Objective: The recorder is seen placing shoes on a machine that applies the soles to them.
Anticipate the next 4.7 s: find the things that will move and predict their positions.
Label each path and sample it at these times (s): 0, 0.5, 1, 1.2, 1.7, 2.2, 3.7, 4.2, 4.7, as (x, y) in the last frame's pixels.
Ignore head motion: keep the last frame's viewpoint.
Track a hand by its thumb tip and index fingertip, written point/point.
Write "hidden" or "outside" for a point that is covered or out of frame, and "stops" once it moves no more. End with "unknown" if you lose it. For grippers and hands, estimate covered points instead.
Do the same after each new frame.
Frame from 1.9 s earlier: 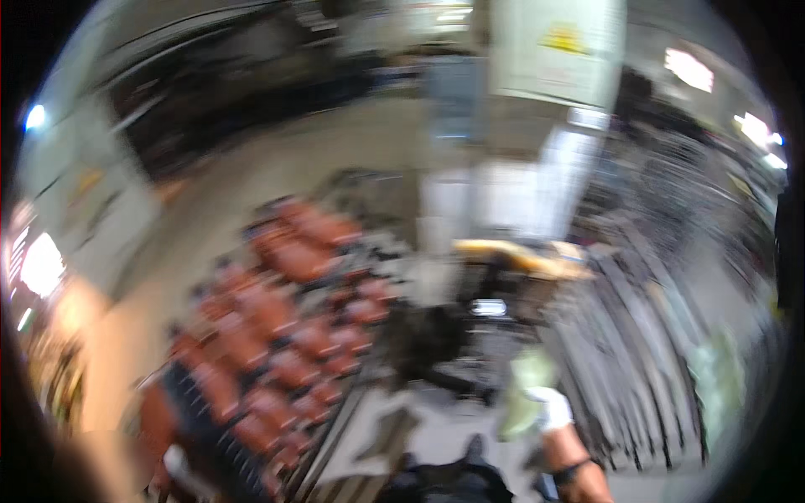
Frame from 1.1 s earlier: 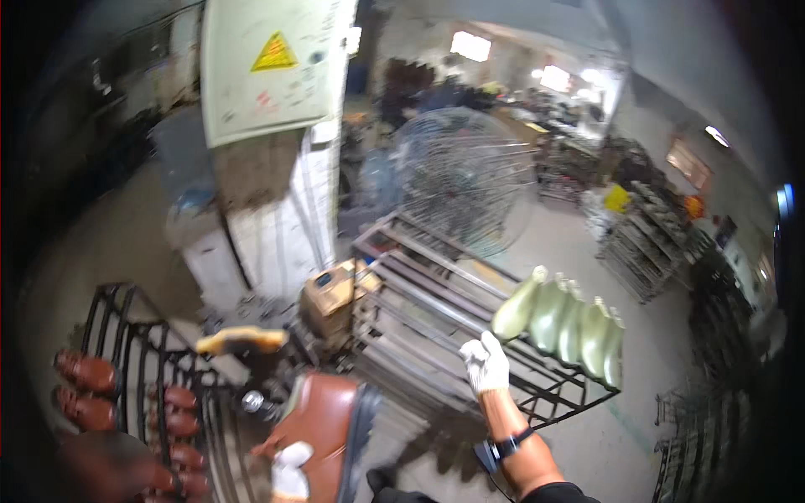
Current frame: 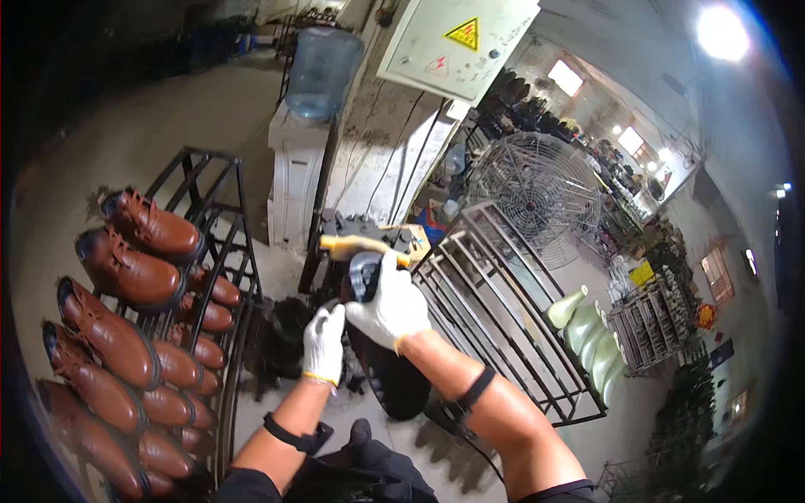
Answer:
pale green shoe last: hidden hidden hidden hidden hidden (358, 327) (407, 329) (522, 298) (539, 302)
brown leather boot: (385, 337) (364, 350) (363, 364) (366, 359) (370, 362) (363, 412) hidden hidden hidden
left hand: (340, 320)/(340, 315) (357, 354)/(340, 321) (351, 380)/(340, 352) (364, 394)/(341, 358) (383, 401)/(355, 365) (402, 424)/(364, 384) (367, 420)/(353, 403) (492, 371)/(476, 343) (364, 416)/(352, 406)
right hand: (354, 308)/(396, 257) (362, 349)/(362, 330) (371, 379)/(368, 364) (372, 380)/(369, 368) (382, 374)/(386, 359) (392, 369)/(407, 344) (401, 320)/(402, 276) (528, 283)/(536, 279) (515, 315)/(524, 299)

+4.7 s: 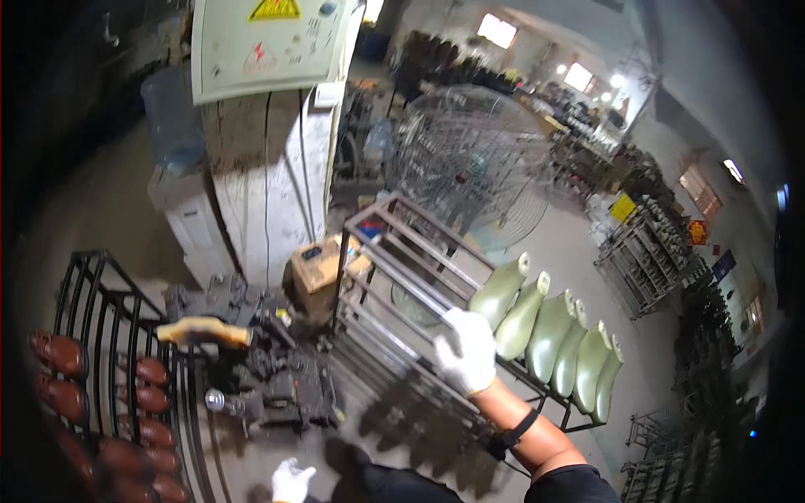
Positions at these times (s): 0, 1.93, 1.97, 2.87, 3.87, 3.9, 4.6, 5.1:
pale green shoe last: hidden hidden hidden hidden hidden hidden (233, 414) (217, 448)
brown leather boot: hidden outside outside (266, 410) (247, 438) (248, 439) (283, 455) hidden

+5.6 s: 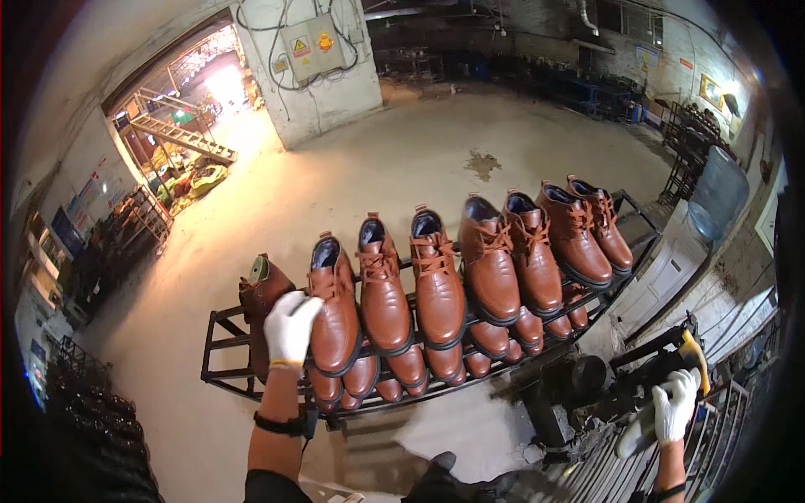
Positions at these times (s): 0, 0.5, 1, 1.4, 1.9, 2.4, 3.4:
pale green shoe last: (640, 430) (679, 436) (672, 457) hidden hidden hidden hidden
brown leather boot: (262, 308) (249, 332) (500, 316) (605, 425) (638, 457) (669, 424) (635, 427)
left hand: (304, 301)/(286, 299) (242, 328)/(257, 321) (619, 419)/(625, 421) (643, 438)/(645, 433) (618, 465)/(614, 467) (594, 419)/(597, 414) (632, 415)/(637, 408)
right hand: (662, 392)/(670, 388) (655, 409)/(659, 390) (655, 472)/(655, 458) (702, 467)/(701, 464) (668, 440)/(698, 433) (682, 392)/(717, 367) (659, 418)/(662, 407)

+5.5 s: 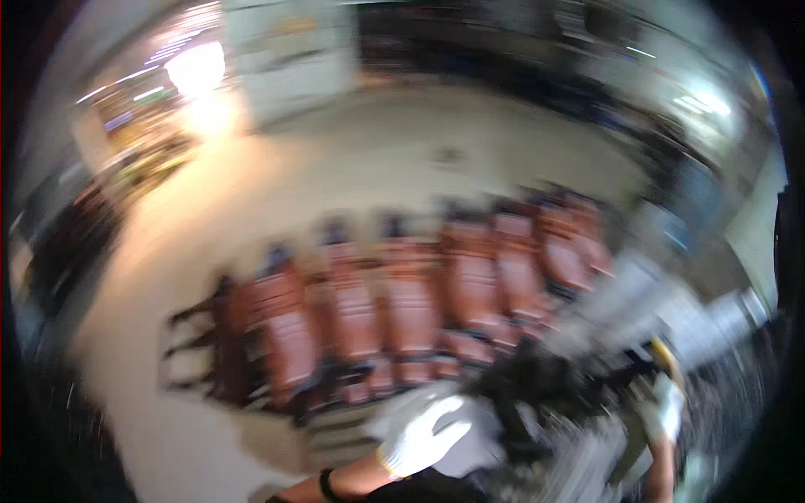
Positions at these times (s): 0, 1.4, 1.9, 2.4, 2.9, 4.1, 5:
brown leather boot: hidden hidden hidden hidden hidden (600, 460) (622, 429)
black metal shoe rack: (396, 329) (417, 316) (446, 323) (445, 295) (462, 279) (492, 279) (492, 279)
left hand: (464, 423)/(456, 404) (357, 382)/(353, 377) (338, 336)/(336, 337) (319, 316)/(315, 319) (428, 325)/(425, 321) (548, 442)/(548, 436) (617, 411)/(624, 398)
right hand: (643, 401)/(650, 387) (656, 334)/(664, 322) (590, 265)/(594, 266) (590, 255)/(592, 255) (595, 254)/(598, 250) (633, 437)/(653, 440) (635, 411)/(642, 404)

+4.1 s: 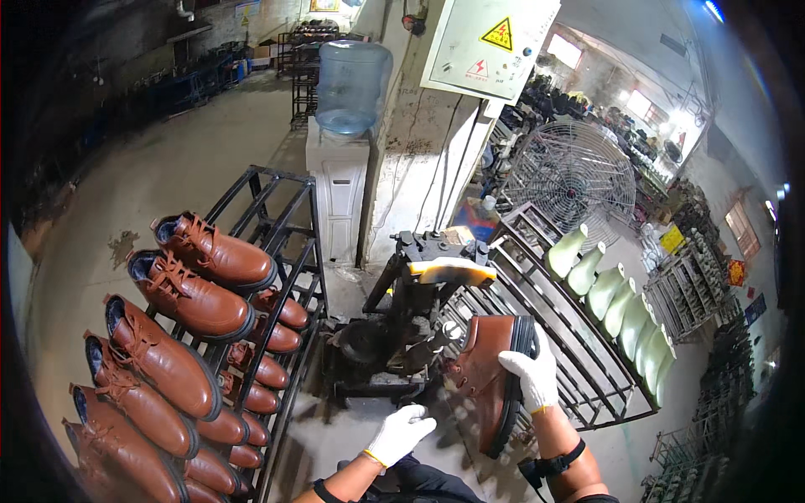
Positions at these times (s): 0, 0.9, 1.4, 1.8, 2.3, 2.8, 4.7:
brown leather boot: (494, 377) (480, 355) (462, 369) (468, 368) (402, 465) (244, 367) (246, 357)
left hand: (434, 424)/(427, 412) (457, 352)/(448, 331) (446, 361)/(438, 339) (470, 391)/(464, 387) (391, 489)/(388, 456) (229, 338)/(219, 350) (488, 417)/(482, 401)
right hand: (502, 357)/(524, 325) (475, 349)/(473, 319) (463, 359)/(461, 334) (476, 381)/(468, 373) (417, 489)/(414, 467) (471, 402)/(471, 396) (551, 408)/(543, 404)

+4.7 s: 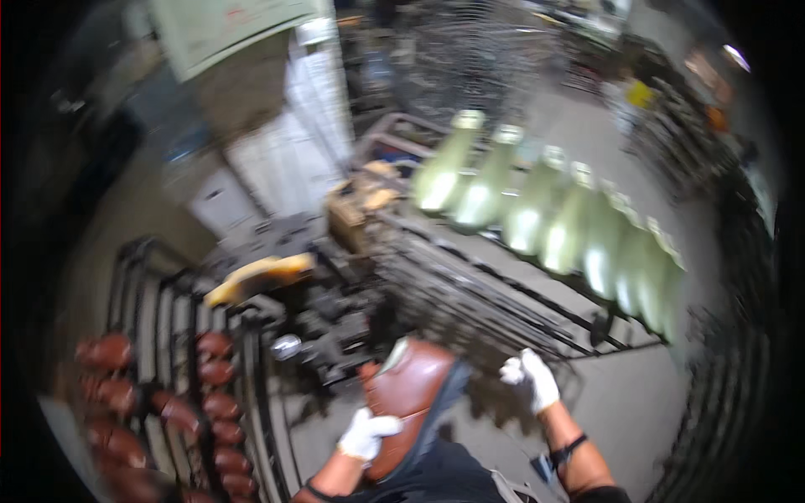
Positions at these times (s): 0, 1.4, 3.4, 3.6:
brown leather boot: (409, 402) (293, 395) (377, 474) (395, 473)
left hand: (391, 427)/(391, 400) (280, 382)/(273, 351) (420, 453)/(385, 419) (406, 468)/(397, 453)
right hand: (522, 360)/(514, 354) (289, 389)/(288, 357) (364, 475)/(347, 453) outside/(376, 464)

